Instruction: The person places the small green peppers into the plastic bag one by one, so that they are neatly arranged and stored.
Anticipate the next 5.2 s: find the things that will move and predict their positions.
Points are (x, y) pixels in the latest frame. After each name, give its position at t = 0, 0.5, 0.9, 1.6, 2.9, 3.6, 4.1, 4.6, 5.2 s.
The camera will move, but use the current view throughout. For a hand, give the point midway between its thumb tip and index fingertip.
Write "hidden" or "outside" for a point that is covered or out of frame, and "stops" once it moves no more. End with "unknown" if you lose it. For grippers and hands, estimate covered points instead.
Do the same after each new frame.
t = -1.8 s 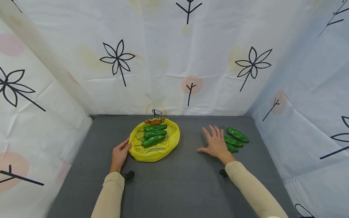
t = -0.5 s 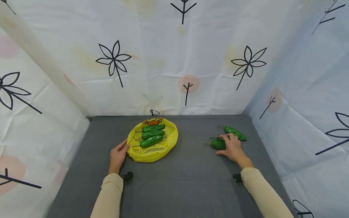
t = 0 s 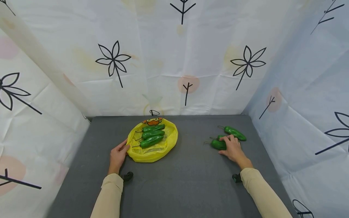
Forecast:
small green pepper: (221, 145) (219, 145) (215, 141) (208, 134) (188, 125) (175, 121) (166, 121) (159, 122) (152, 124)
right hand: (219, 146) (218, 146) (214, 142) (207, 134) (187, 125) (174, 121) (166, 120) (158, 122) (151, 123)

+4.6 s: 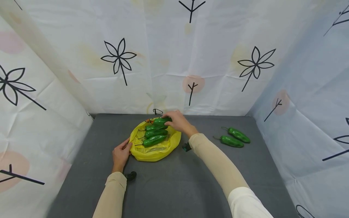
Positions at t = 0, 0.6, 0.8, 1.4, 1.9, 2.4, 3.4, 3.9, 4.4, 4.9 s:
small green pepper: (163, 122) (156, 123) (153, 125) stops
right hand: (162, 121) (155, 122) (152, 123) (150, 125) (150, 126) (151, 125) (154, 117) unknown

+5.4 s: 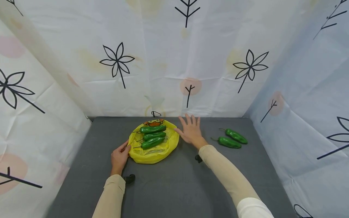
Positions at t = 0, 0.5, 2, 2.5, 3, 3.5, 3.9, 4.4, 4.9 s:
small green pepper: (229, 143) (229, 143) (229, 143) (229, 143) (229, 143) (227, 143) (224, 143) (218, 139) (211, 134)

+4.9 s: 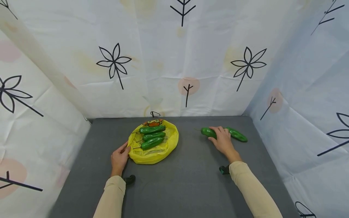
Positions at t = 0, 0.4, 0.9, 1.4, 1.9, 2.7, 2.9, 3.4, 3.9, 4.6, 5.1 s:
small green pepper: (210, 133) (205, 130) (193, 127) (181, 125) (169, 126) (155, 131) (152, 133) (148, 135) (147, 135) (149, 137) (150, 137)
right hand: (209, 133) (202, 131) (191, 128) (180, 126) (169, 126) (153, 132) (151, 133) (146, 135) stops

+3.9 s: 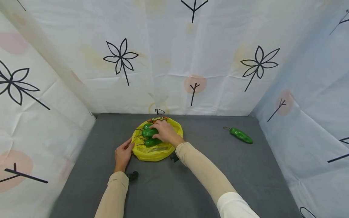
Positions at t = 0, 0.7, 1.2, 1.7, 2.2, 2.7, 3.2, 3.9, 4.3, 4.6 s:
right hand: (149, 133) (151, 135) (151, 134) (152, 128) (159, 123) (167, 121) (174, 120) (185, 123) (191, 124) (196, 125)

